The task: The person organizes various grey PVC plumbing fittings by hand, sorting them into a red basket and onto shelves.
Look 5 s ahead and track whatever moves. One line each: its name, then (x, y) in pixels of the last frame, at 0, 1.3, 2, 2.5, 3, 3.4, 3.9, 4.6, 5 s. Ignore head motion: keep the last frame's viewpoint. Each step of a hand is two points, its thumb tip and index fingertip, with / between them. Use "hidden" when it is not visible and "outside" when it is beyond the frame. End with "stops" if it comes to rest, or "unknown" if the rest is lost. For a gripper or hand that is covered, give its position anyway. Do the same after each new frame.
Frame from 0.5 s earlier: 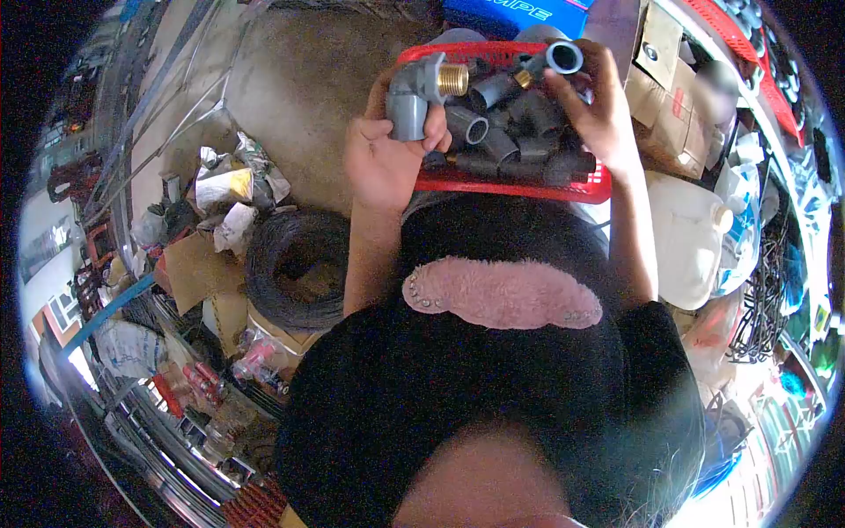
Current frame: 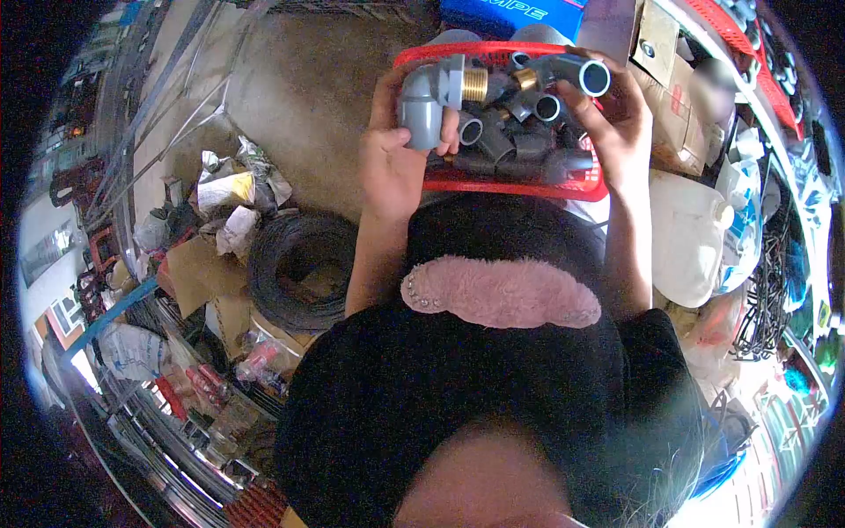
large grey PVC elbow with brass male thread: (432, 96) (391, 91) (429, 85) (476, 114) (476, 117) (473, 127) (474, 166) (480, 175) (473, 158)
large grey PVC elbow with female socket: hidden (573, 113) (613, 99) (573, 116) (557, 121) (559, 127) (561, 159) (570, 194) (557, 150)
left hand: (394, 131)/(419, 62) (360, 117)/(379, 71) (391, 109)/(422, 58) (450, 155)/(475, 77) (464, 143)/(468, 79) (463, 163)/(468, 91) (496, 193)/(497, 120) (517, 207)/(519, 141) (515, 193)/(504, 123)
right hand: (566, 88)/(582, 55) (578, 130)/(601, 109) (614, 112)/(634, 99) (597, 120)/(589, 118) (546, 160)/(566, 95) (548, 161)/(558, 96) (554, 179)/(548, 124) (566, 127)/(522, 171) (546, 173)/(556, 123)

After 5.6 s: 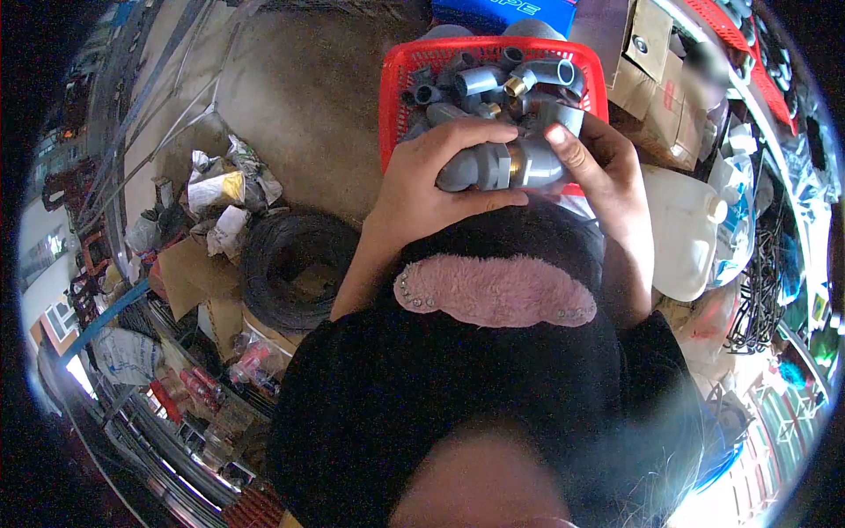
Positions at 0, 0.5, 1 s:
large grey PVC elbow with brass male thread: (474, 168) (455, 145) (456, 148)
large grey PVC elbow with female socket: (549, 149) (534, 123) (535, 128)
left hand: (514, 196)/(509, 131) (504, 167)/(483, 107) (508, 177)/(482, 112)
right hand: (551, 129)/(539, 123) (699, 389)/(749, 309) (655, 489)/(709, 447)

